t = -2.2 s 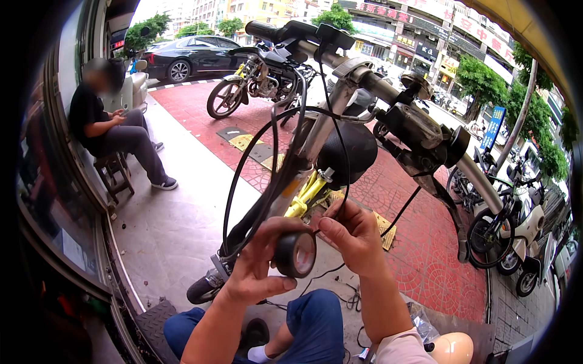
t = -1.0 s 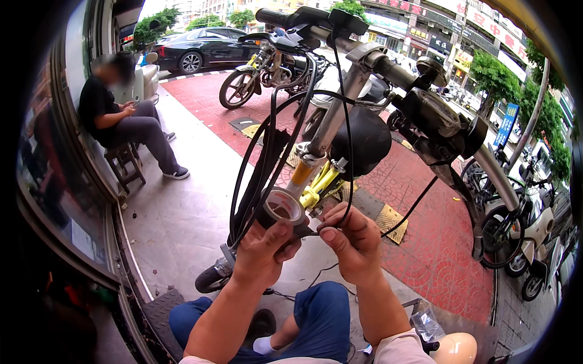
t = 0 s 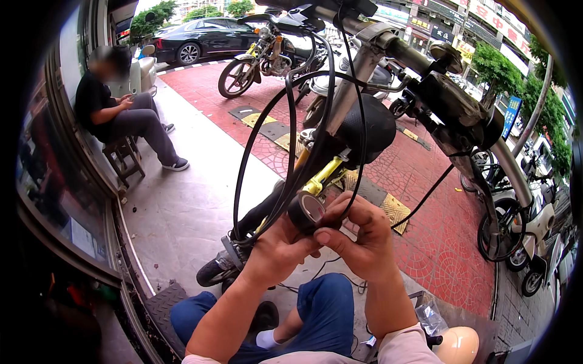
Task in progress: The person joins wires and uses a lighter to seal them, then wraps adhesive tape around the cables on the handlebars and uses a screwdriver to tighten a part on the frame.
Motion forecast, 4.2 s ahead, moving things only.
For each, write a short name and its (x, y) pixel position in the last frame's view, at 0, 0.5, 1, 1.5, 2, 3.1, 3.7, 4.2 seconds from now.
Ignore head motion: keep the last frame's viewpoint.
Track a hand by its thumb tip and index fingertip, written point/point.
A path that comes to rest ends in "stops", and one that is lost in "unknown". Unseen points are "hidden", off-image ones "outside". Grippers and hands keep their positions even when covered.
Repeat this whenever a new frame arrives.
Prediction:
roll of black electrical tape: (306, 212) (297, 212) (287, 220) (321, 239) (306, 208) (321, 250) (297, 216) (292, 214)
black cable with taped splice: (358, 184) (364, 183) (367, 173) (368, 174) (366, 183) (371, 174) (367, 183) (363, 181)
left hand: (323, 240)/(309, 197) (304, 224)/(307, 197) (302, 255)/(292, 191) (331, 261)/(314, 209) (318, 233)/(309, 203) (322, 271)/(311, 226) (315, 239)/(299, 197) (300, 225)/(300, 203)
right hand: (319, 231)/(326, 224) (323, 226)/(332, 221) (330, 204)/(336, 215) (325, 218)/(330, 218) (320, 233)/(324, 223) (324, 213)/(330, 220) (312, 236)/(311, 223) (310, 236)/(314, 227)

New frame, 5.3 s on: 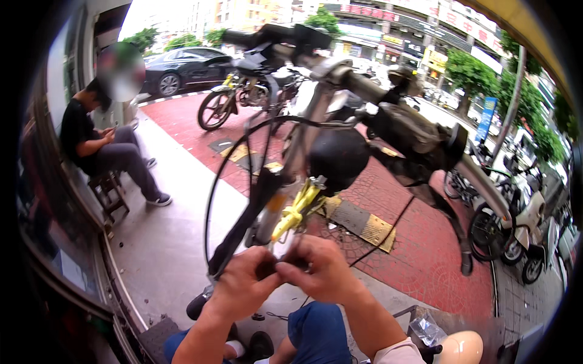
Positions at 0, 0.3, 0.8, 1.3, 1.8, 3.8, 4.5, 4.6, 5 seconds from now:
roll of black electrical tape: (291, 262) (289, 269) (291, 274) (330, 328) (403, 320) hidden (450, 321) stops
black cable with taped splice: hidden hidden hidden (301, 253) (320, 279) (276, 218) (268, 239) (266, 237) (280, 257)
sleeved bundle of black cables: (246, 218) (246, 218) (246, 218) (246, 218) (246, 218) (218, 268) (191, 245) (190, 242) (207, 251)
long loose black wire: (387, 235) (387, 235) (387, 235) (387, 235) (387, 235) (387, 235) (387, 235) (373, 266) (351, 307)
left hand: (283, 274)/(274, 269) (260, 270)/(254, 271) (267, 283)/(263, 280) (277, 279)/(267, 276) (297, 308)/(289, 306) (211, 312)/(205, 287) (201, 313)/(193, 301) (199, 314)/(192, 301) (212, 323)/(177, 270)
right hand: (280, 267)/(286, 262) (265, 280)/(271, 263) (276, 299)/(279, 280) (312, 316)/(309, 301) (390, 329)/(391, 318) (248, 250)/(227, 219) (373, 267)/(378, 253) (361, 265)/(362, 250) (341, 293)/(318, 258)

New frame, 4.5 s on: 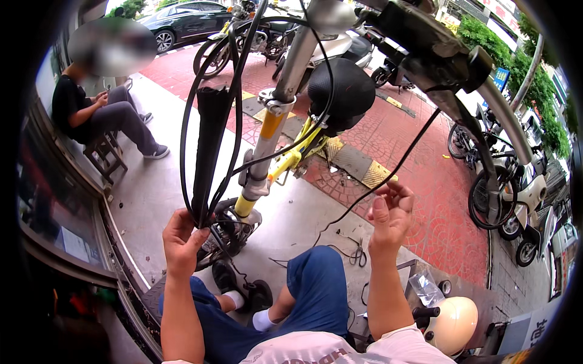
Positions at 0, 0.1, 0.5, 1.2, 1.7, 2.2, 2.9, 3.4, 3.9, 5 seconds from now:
black cable with taped splice: (282, 151) (281, 149) (218, 172) stops
sleeved bundle of black cables: (208, 159) (207, 157) (228, 155) (208, 164) stops
long loose black wire: (387, 179) (381, 183) (354, 188) (369, 202) (344, 198) (280, 225) stops
left hand: (207, 229)/(202, 215) (206, 230)/(201, 216) (216, 223)/(191, 171) (224, 247)/(226, 237) (246, 261)/(247, 251) (264, 262)/(257, 250) (266, 296)/(260, 292) (272, 291)/(256, 286) (258, 299)/(255, 290) (241, 271)/(237, 267)
right hand: (381, 196)/(387, 184) (369, 188)/(372, 176) (346, 195)/(328, 159) (257, 268)/(252, 246) (309, 280)/(303, 270) (243, 258)/(244, 244) (255, 294)/(262, 280) (256, 307)/(260, 293) (263, 309)/(267, 292) (257, 273)/(256, 268)

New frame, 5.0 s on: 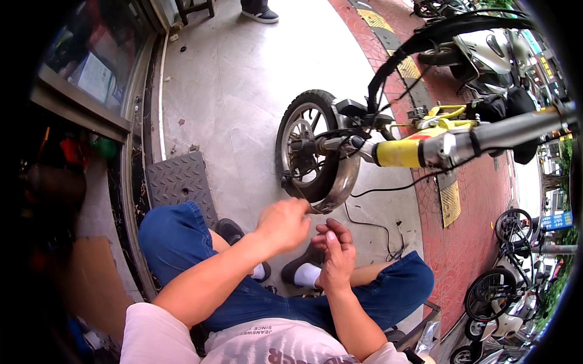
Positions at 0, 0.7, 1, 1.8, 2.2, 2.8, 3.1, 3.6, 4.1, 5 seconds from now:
small black switch housing: hidden (275, 193) (272, 223) (302, 258) (294, 252) (297, 255) (297, 256) (301, 256) (306, 256) (301, 253)
green-handled screwdriver: hidden hidden hidden hidden (461, 276) (399, 310) (398, 310) (396, 311) (403, 303) (399, 303)
left hand: (307, 215)/(302, 206) (282, 178)/(276, 179) (277, 199)/(280, 211) (292, 239)/(318, 244) (288, 226)/(310, 244) (292, 229)/(312, 247) (294, 232)/(312, 249) (300, 235)/(313, 251) (306, 235)/(318, 250) (299, 231)/(311, 249)
right hand: (329, 234)/(327, 223) (402, 263)/(403, 242) (405, 266)/(400, 265) (354, 283)/(351, 283) (456, 291)/(461, 287) (431, 313)/(436, 298) (434, 319)/(445, 295) (444, 338)/(447, 301) (455, 318)/(451, 291) (446, 311)/(441, 286)

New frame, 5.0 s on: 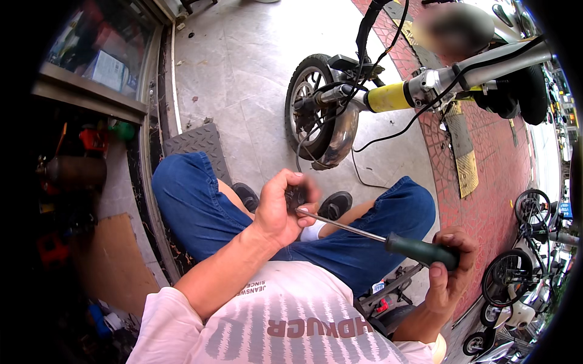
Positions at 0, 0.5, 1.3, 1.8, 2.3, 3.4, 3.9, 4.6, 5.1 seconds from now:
small black switch housing: (297, 197) (300, 197) (301, 189) (302, 190) (308, 188) (309, 176) (306, 185) (308, 201) (292, 174)
green-handled screwdriver: (388, 241) (394, 241) (398, 234) (395, 238) (404, 232) (382, 173) hidden hidden hidden
left hand: (294, 175)/(306, 193) (296, 173)/(310, 192) (301, 167)/(314, 183) (303, 168)/(314, 182) (307, 165)/(321, 179) (312, 151)/(330, 160) (305, 161)/(321, 175) (303, 161)/(319, 178) (288, 141)/(307, 165)
right hand: (447, 262)/(442, 235) (451, 265)/(453, 234) (449, 266)/(456, 224) (449, 268)/(453, 226) (451, 262)/(463, 220) (319, 198)/(322, 189) (336, 193)/(340, 180) (318, 205)/(323, 192) (350, 204)/(354, 195)

